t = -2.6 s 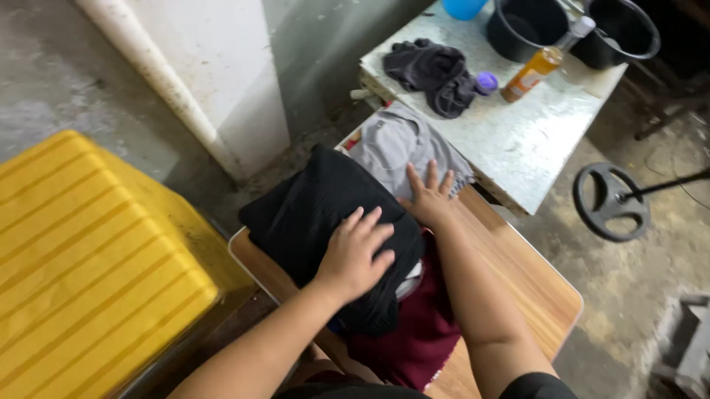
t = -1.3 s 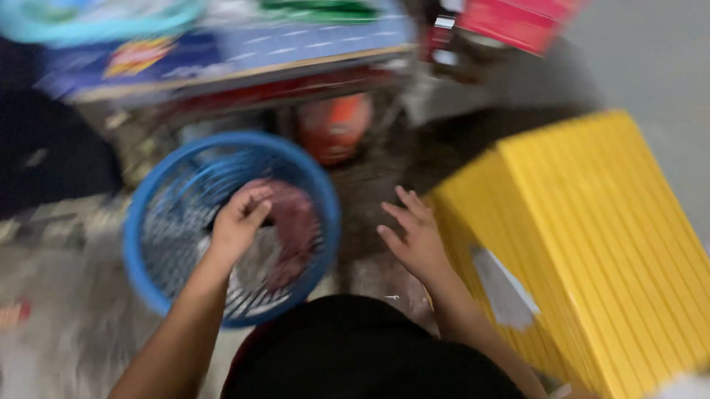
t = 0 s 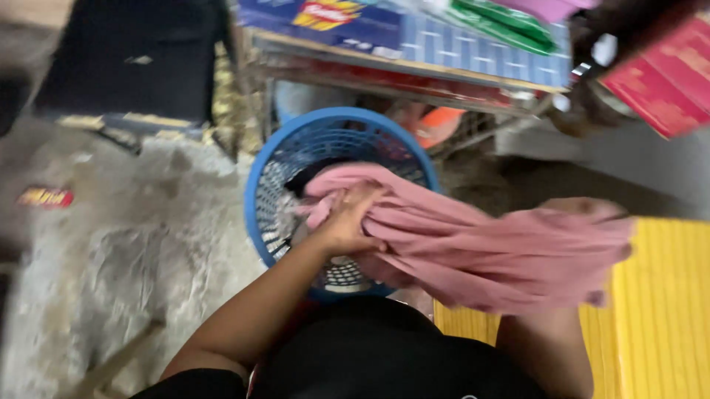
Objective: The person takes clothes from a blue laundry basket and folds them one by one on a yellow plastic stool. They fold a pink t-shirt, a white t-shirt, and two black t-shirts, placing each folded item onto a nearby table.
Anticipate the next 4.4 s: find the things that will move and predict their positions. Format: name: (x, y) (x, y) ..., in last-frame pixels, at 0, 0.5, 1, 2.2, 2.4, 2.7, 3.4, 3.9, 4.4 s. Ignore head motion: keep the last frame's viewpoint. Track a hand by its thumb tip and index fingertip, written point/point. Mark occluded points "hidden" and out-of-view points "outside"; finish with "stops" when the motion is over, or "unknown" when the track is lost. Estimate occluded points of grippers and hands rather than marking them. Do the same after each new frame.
pink t-shirt: (472, 246) (622, 319) outside outside outside outside outside (653, 340) outside
left hand: (380, 246)/(380, 185) (483, 206)/(500, 197) outside outside outside (699, 362)/outside outside (644, 249)/(656, 254) outside

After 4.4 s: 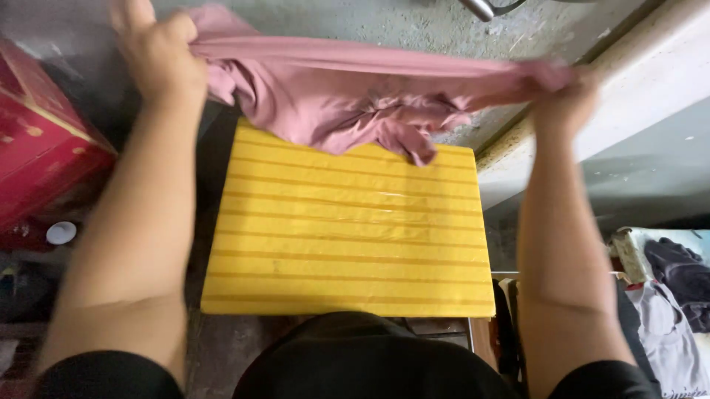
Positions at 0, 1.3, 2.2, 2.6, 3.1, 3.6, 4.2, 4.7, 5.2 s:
pink t-shirt: (355, 94) (356, 179) (351, 172) (358, 179) (350, 183) (351, 184) (354, 162) (351, 173) (342, 172)
left hand: (196, 51)/(193, 34) (234, 159)/(230, 163) (182, 193)/(191, 193) (233, 226)/(233, 217) (210, 226)/(208, 219) (218, 224)/(217, 216) (168, 179)/(164, 173) (190, 147)/(186, 146) (169, 167)/(165, 166)
right hand: (566, 81)/(560, 78) (495, 262)/(495, 248) (497, 252)/(503, 237) (486, 242)/(490, 240) (521, 211)/(523, 212) (472, 224)/(482, 224) (566, 195)/(563, 189) (510, 235)/(512, 229) (446, 233)/(451, 218)

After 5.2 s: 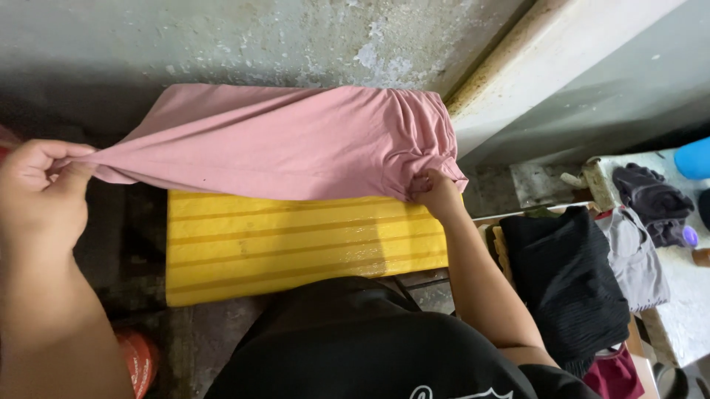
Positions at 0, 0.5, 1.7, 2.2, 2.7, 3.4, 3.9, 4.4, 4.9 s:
pink t-shirt: (294, 144) (267, 111) (356, 19) (342, 62) (310, 174) (313, 198) (322, 197) (317, 195) (328, 179)
left hand: (91, 161)/(86, 161) (53, 70)/(44, 68) unknown
right hand: (413, 193)/(416, 178) (522, 121)/(515, 121) (581, 6)/outside (556, 89)/(552, 93) (483, 244)/(468, 230) (466, 136)/(464, 147) (477, 108)/(470, 120) (476, 197)/(462, 201) (462, 260)/(443, 248)

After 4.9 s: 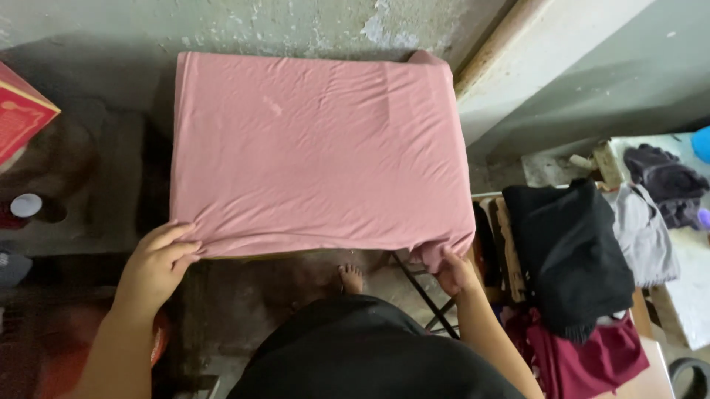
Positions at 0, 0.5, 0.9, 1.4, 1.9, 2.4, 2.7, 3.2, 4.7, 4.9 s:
pink t-shirt: (319, 157) (316, 186) (317, 153) (318, 150) (298, 162) (306, 162) (294, 159) (312, 150) (312, 175) (300, 161)
left hand: (196, 253)/(197, 242) (164, 294)/(169, 295) (159, 240)/(169, 230) (185, 136)/(177, 122) (170, 180)/(134, 185) (154, 186)/(128, 175) (388, 157)/(390, 152) (421, 128)/(420, 123) (173, 115)/(169, 114) (162, 99)/(151, 98)
right hand: (455, 242)/(438, 231) (525, 269)/(521, 263) (538, 205)/(532, 208) (479, 132)/(465, 127) (460, 160)/(465, 144) (454, 150)/(448, 129) (447, 148)/(446, 120) (476, 132)/(476, 126) (405, 57)/(403, 49) (465, 64)/(481, 56)

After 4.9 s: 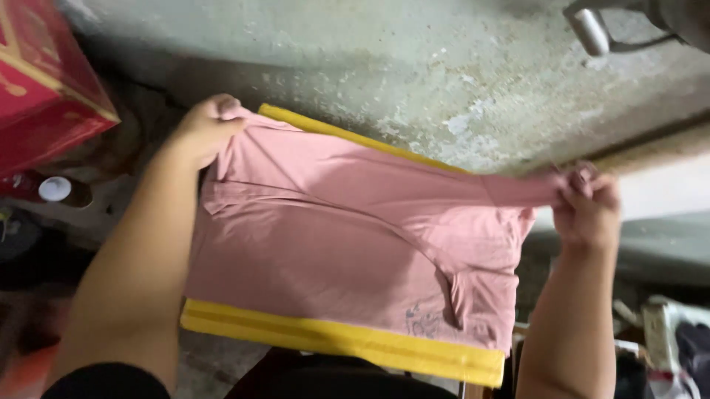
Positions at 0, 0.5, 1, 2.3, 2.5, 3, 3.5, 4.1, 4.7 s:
pink t-shirt: (361, 238) (355, 271) (346, 265) (354, 257) (341, 255) (307, 246) (340, 261) (357, 256) (413, 287)
left hand: (245, 122)/(235, 119) (224, 266)/(224, 248) (481, 347)/(509, 289) (229, 175)/(209, 156) (201, 196)/(193, 202) (145, 183)/(133, 171) (272, 233)/(292, 187) (252, 224)/(224, 193) (380, 280)/(372, 247)
right hand: (567, 189)/(591, 191) (496, 364)/(489, 345) (510, 295)/(511, 290) (484, 267)/(468, 262) (500, 268)/(495, 260) (458, 274)/(472, 261) (448, 284)/(473, 267) (450, 283)/(476, 265) (380, 268)/(385, 225)

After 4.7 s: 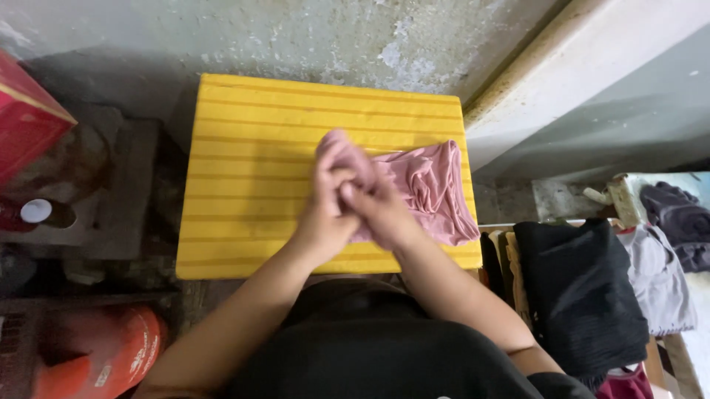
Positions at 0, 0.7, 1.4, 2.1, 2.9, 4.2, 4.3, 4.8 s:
pink t-shirt: (388, 194) (410, 193) (348, 124) (326, 189) (516, 310) (639, 284) stops
left hand: (359, 197)/(340, 161) (386, 204)/(386, 184) (382, 157)/(423, 123) (312, 200)/(294, 169) (483, 339)/(496, 279) (665, 352)/(673, 328) (638, 345)/(642, 321) outside/(276, 381)
right hand: (355, 187)/(351, 153) (452, 196)/(460, 170) (424, 115)/(359, 110) (353, 193)/(361, 166) (548, 339)/(553, 304) (616, 306)/(651, 297) (612, 310)/(648, 298) (486, 233)/(499, 202)

